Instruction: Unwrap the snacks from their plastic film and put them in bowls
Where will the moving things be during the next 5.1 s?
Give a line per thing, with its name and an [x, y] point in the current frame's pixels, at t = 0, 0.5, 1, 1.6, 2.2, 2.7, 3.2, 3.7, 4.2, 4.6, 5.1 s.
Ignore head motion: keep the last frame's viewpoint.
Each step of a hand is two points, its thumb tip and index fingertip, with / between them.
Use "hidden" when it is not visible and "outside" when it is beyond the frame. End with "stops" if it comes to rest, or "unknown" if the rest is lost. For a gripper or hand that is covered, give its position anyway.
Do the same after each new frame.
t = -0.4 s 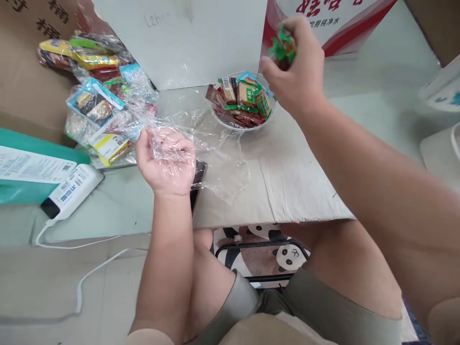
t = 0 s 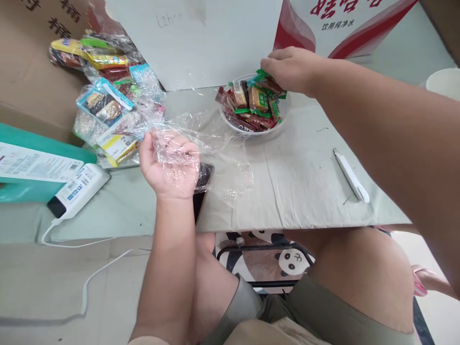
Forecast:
clear plastic film: [200, 153] [203, 155] [200, 156] [190, 163] [186, 171] [206, 211] [290, 218] [287, 203] [273, 190] [267, 190] [271, 187]
bunch of green cracker packets: [270, 83] [277, 88] [285, 80] [256, 114] [269, 94] stops
left hand: [153, 128]/[167, 148] [159, 129]/[175, 149] [155, 126]/[168, 148] [142, 131]/[150, 153] [151, 131]/[155, 154] [207, 149]/[199, 162] [253, 188]/[246, 183] [230, 162]/[230, 159] [232, 165]/[225, 156] [223, 161]/[211, 146] [214, 150]/[206, 144]
right hand: [262, 62]/[267, 79] [273, 55]/[276, 71] [304, 58]/[297, 66] [250, 126]/[251, 122] [259, 120]/[258, 114] [242, 175]/[244, 140] [317, 161]/[316, 155] [337, 160]/[335, 152] [310, 200]/[299, 182] [316, 205]/[308, 181] [338, 191]/[339, 201]

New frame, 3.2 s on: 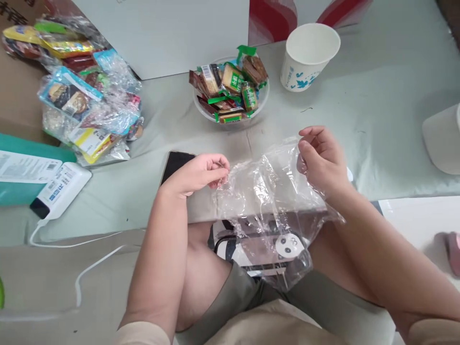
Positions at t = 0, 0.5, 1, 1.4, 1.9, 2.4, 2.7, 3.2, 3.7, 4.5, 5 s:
clear plastic film: [272, 203] [270, 189] [256, 177] [250, 177] [253, 174] [246, 174] [244, 184] [270, 174] [274, 174] [264, 171] [270, 169]
left hand: [232, 176]/[227, 172] [211, 152]/[210, 148] [213, 154]/[205, 145] [203, 151]/[189, 135] [194, 140]/[185, 135] [192, 151]/[172, 135] [195, 155]/[181, 133] [209, 144]/[194, 133] [220, 163]/[205, 144] [216, 166]/[212, 163] [218, 146]/[206, 151]
right hand: [297, 144]/[297, 138] [319, 141]/[317, 133] [292, 184]/[282, 167] [300, 189]/[292, 166] [318, 172]/[321, 182] [319, 197]/[318, 173] [300, 173]/[292, 151] [323, 144]/[327, 150] [332, 136]/[334, 145] [317, 162]/[316, 153] [329, 143]/[342, 133]

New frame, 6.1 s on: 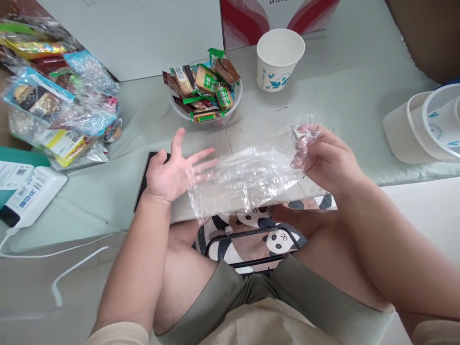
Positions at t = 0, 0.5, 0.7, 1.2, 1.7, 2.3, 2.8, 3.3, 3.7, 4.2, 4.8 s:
clear plastic film: [248, 176] [259, 227] [251, 188] [246, 168] [248, 185] [242, 176] [249, 170] [244, 178] [245, 180] [247, 171] [273, 117]
left hand: [167, 146]/[187, 129] [257, 205]/[267, 190] [254, 192]/[251, 188] [240, 173]/[241, 160] [223, 159]/[231, 168] [234, 173]/[224, 142] [235, 169]/[233, 160] [235, 181]/[235, 167] [229, 171]/[233, 148] [246, 174]/[251, 166] [240, 169]/[239, 161]
right hand: [300, 150]/[300, 134] [270, 171]/[264, 154] [274, 149]/[272, 140] [254, 174]/[249, 164] [270, 171]/[260, 180] [252, 173]/[256, 164] [260, 170]/[254, 158] [258, 176]/[260, 173] [252, 188]/[256, 194] [251, 178]/[251, 160] [274, 122]/[278, 97]

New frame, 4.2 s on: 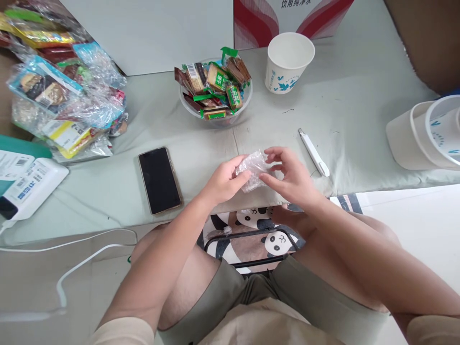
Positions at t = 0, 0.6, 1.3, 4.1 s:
clear plastic film: [254, 170] [283, 117] hidden hidden
left hand: [253, 173]/[257, 166] [248, 167]/[246, 160] [254, 165]/[248, 175] [166, 169]/[169, 187]
right hand: [258, 177]/[258, 159] [284, 122]/[290, 98] [280, 68]/[284, 67] unknown

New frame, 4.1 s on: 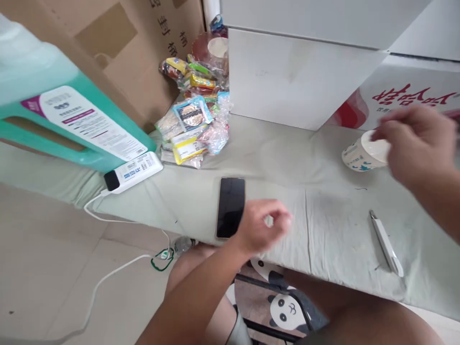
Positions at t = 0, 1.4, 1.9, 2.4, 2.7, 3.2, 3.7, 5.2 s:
pink scalloped plastic bowl: [208, 50] [182, 56] [176, 52] [170, 47] [160, 33] [206, 75] [324, 176] [317, 175]
white paper cup with blue print: [218, 48] [218, 48] [205, 42] [190, 35] [174, 25] [223, 79] [323, 166] outside
left hand: [288, 215]/[280, 231] [166, 51]/[176, 58] [162, 49]/[176, 63] [139, 40]/[158, 58] [127, 23]/[152, 43] [180, 108]/[169, 98] [284, 181]/[279, 159] [286, 173]/[279, 154]

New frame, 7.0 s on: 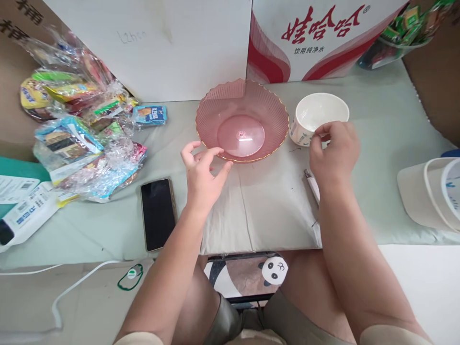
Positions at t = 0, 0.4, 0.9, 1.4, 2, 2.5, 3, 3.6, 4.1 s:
film-wrapped red and blue snack bundle: [108, 175] [108, 175] [108, 175] [126, 177] [236, 195] [235, 203] [238, 202] [245, 193] [240, 185]
left hand: [227, 165]/[223, 154] [188, 163]/[178, 142] outside outside [233, 190]/[234, 176] [234, 191]/[221, 180] [230, 199]/[237, 193] [249, 205]/[244, 189] [242, 199]/[240, 182]
right hand: [317, 139]/[313, 135] [305, 145]/[299, 136] [142, 199]/[120, 190] [122, 185]/[97, 171] [247, 220]/[222, 228] [244, 229]/[240, 215] [241, 205]/[241, 206] [252, 201]/[254, 202] [300, 197]/[303, 183]

